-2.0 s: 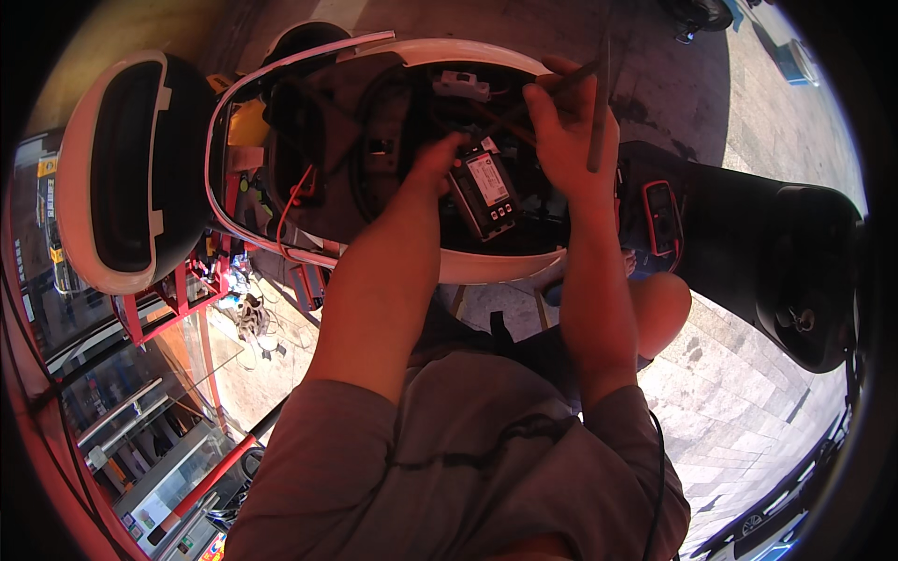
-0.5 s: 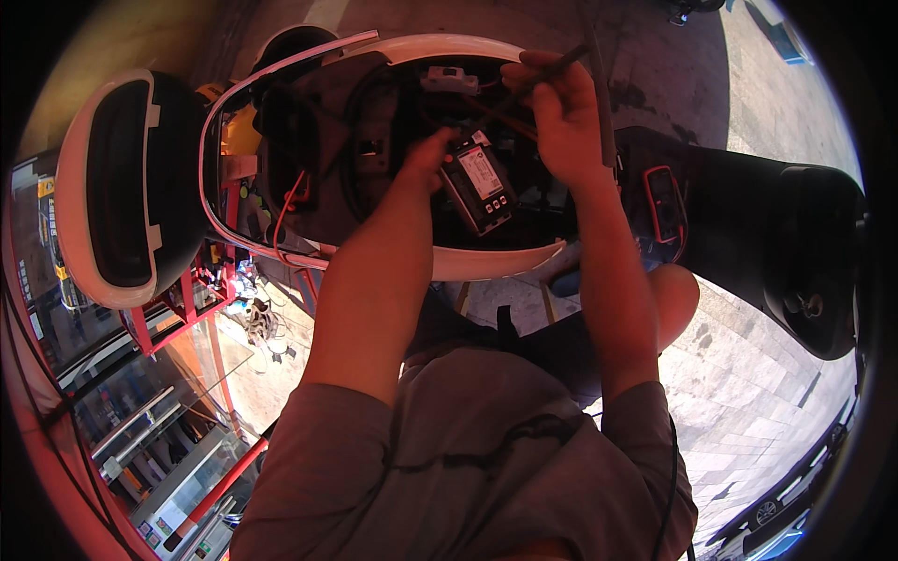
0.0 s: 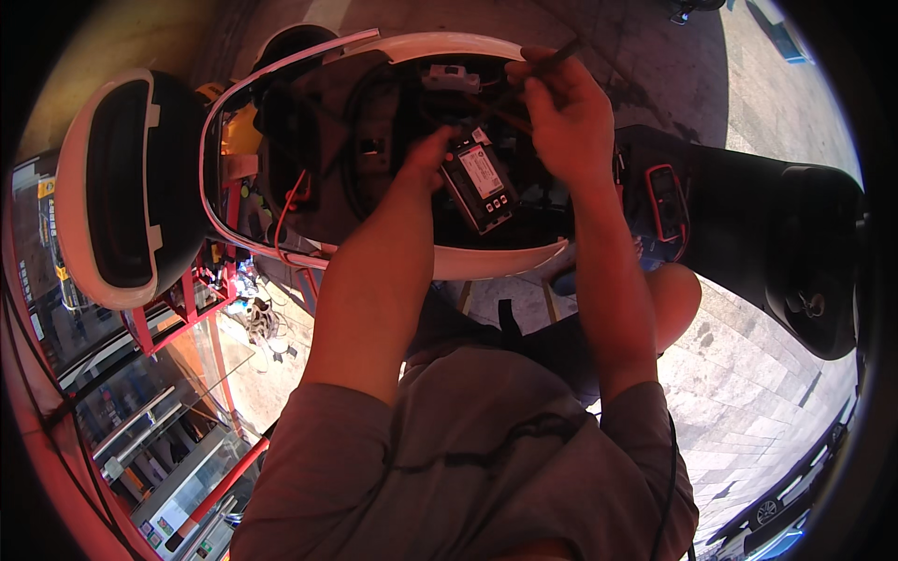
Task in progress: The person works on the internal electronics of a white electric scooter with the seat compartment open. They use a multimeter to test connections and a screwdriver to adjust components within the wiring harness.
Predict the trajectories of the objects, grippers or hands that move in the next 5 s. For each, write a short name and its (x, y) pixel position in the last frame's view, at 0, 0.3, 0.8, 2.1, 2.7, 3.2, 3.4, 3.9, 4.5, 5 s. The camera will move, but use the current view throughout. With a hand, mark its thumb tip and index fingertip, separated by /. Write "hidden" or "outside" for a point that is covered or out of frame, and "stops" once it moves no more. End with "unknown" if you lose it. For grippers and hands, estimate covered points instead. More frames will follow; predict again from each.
black controller box with white label: (478, 182) (480, 183) (481, 182) (449, 187) (447, 191) (472, 181) stops
T-handle socket wrench: (533, 76) (535, 79) (535, 77) (682, 182) (674, 186) hidden hidden hidden hidden hidden
red power cable: hidden hidden hidden hidden hidden (466, 107) (435, 115) stops
left hand: (456, 131)/(463, 135) (456, 128)/(462, 134) (457, 126)/(464, 133) (423, 133)/(433, 140) (419, 138)/(430, 144) (449, 131)/(456, 135) (456, 128)/(460, 131) (459, 132)/(461, 137) (461, 129)/(455, 137) (457, 122)/(447, 134)
right hand: (516, 76)/(520, 55) (516, 86)/(524, 58) (531, 86)/(513, 62) (684, 197)/(687, 184) (686, 187)/(687, 181) (540, 124)/(531, 109) (478, 134)/(473, 124) (478, 133)/(475, 124) (466, 120)/(464, 116) (471, 117)/(468, 116)

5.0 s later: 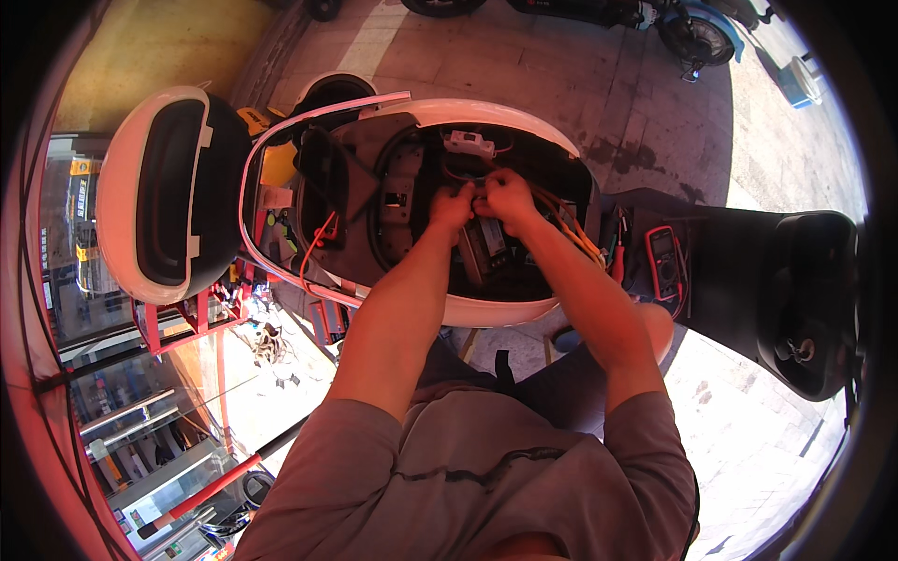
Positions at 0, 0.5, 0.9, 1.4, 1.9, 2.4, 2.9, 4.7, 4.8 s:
black controller box with white label: (484, 244) (481, 243) (476, 241) (464, 222) (283, 344) (363, 342) (356, 323) (359, 375) (359, 375)
left hand: (473, 183)/(464, 192) (472, 181)/(461, 189) (483, 198)/(461, 192) (464, 200)/(430, 185) (235, 370)/(243, 350) (347, 358)/(349, 360) (350, 341)/(359, 337) (330, 363)/(336, 356) (319, 363)/(325, 354)
right hand: (486, 179)/(484, 177) (493, 175)/(489, 175) (496, 166)/(489, 167) (496, 159)/(489, 158) (509, 155)/(503, 154) (527, 168)/(515, 145) (564, 147)/(561, 145) (528, 165)/(526, 165) (525, 164)/(523, 165)

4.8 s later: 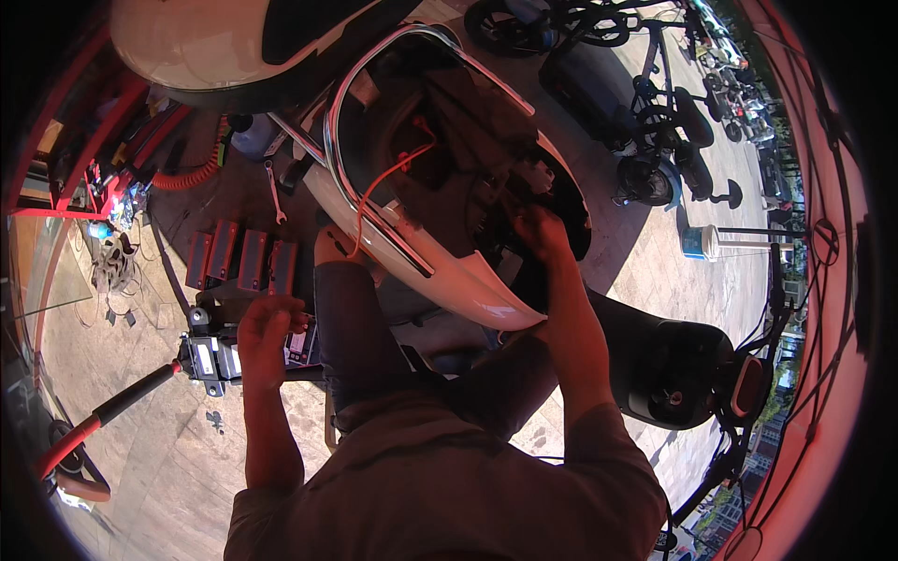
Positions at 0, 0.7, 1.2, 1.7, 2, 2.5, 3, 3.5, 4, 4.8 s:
left hand: (284, 311)/(289, 301) (465, 231)/(452, 215) (458, 244)/(455, 228) (456, 245)/(454, 228) (456, 245)/(455, 232) (452, 243)/(450, 231) (463, 229)/(451, 214) (475, 228)/(455, 199) (472, 230)/(462, 214) (467, 195)/(437, 197)
right hand: (532, 208)/(525, 207) (511, 197)/(503, 195) (509, 200)/(501, 200) (515, 206)/(506, 202) (516, 206)/(506, 202) (513, 201)/(503, 200) (506, 199)/(499, 194) (495, 201)/(489, 196) (497, 204)/(489, 198) (492, 207)/(487, 201)

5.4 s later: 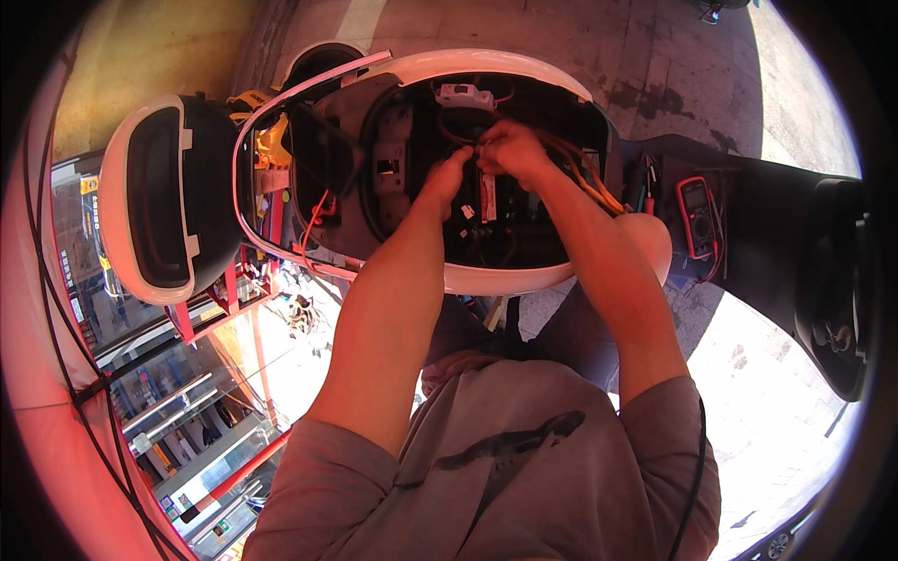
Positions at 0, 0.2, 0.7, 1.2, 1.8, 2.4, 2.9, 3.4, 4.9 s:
left hand: (468, 148)/(464, 160) (469, 147)/(461, 159) (467, 149)/(461, 158) (457, 153)/(461, 164) (458, 152)/(445, 168) (464, 152)/(449, 160) (472, 154)/(457, 158) (477, 158)/(464, 164) (468, 158)/(468, 163)

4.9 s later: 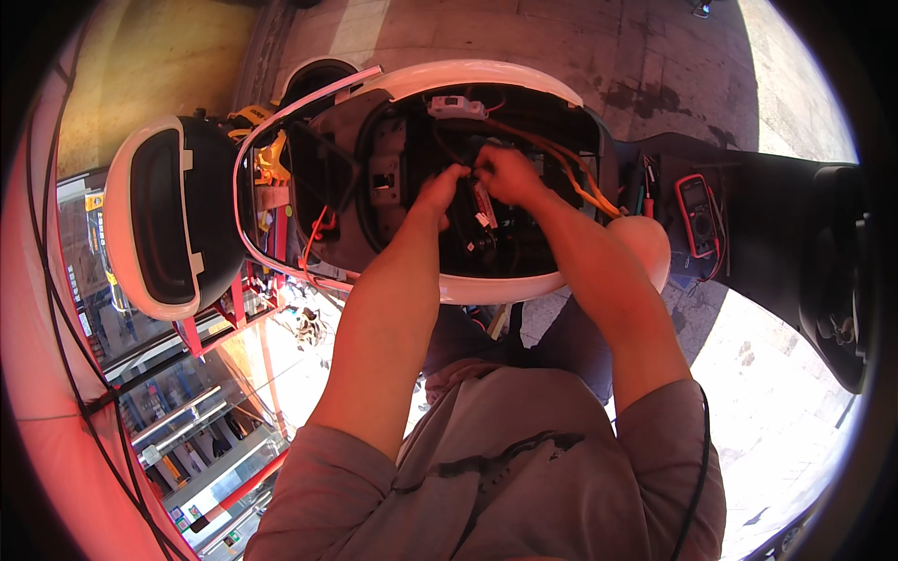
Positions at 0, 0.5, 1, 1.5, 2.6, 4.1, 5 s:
left hand: (465, 168)/(465, 172) (460, 171)/(462, 177) (459, 172)/(455, 180) (459, 172)/(458, 178) (460, 172)/(460, 178) (449, 166)/(457, 173) (448, 173)/(438, 176)

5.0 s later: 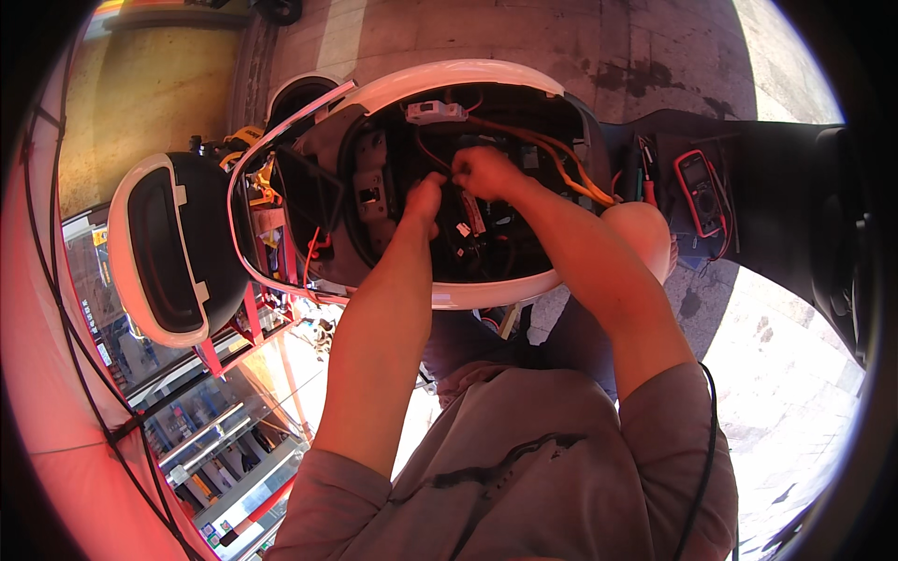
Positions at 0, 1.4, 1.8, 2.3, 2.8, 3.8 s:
black controller box with red-and-white label: (463, 215) (462, 206) (459, 209) (453, 216) (454, 218) (445, 217)
left hand: (440, 176)/(432, 179) (440, 164)/(441, 169) (438, 164)/(455, 170) (439, 170)/(451, 182) (438, 175)/(449, 185) (430, 174)/(443, 191)
right hand: (456, 182)/(457, 175) (453, 172)/(458, 167) (450, 174)/(455, 167) (459, 187)/(457, 176) (455, 186)/(458, 181) (734, 196)/(735, 191)

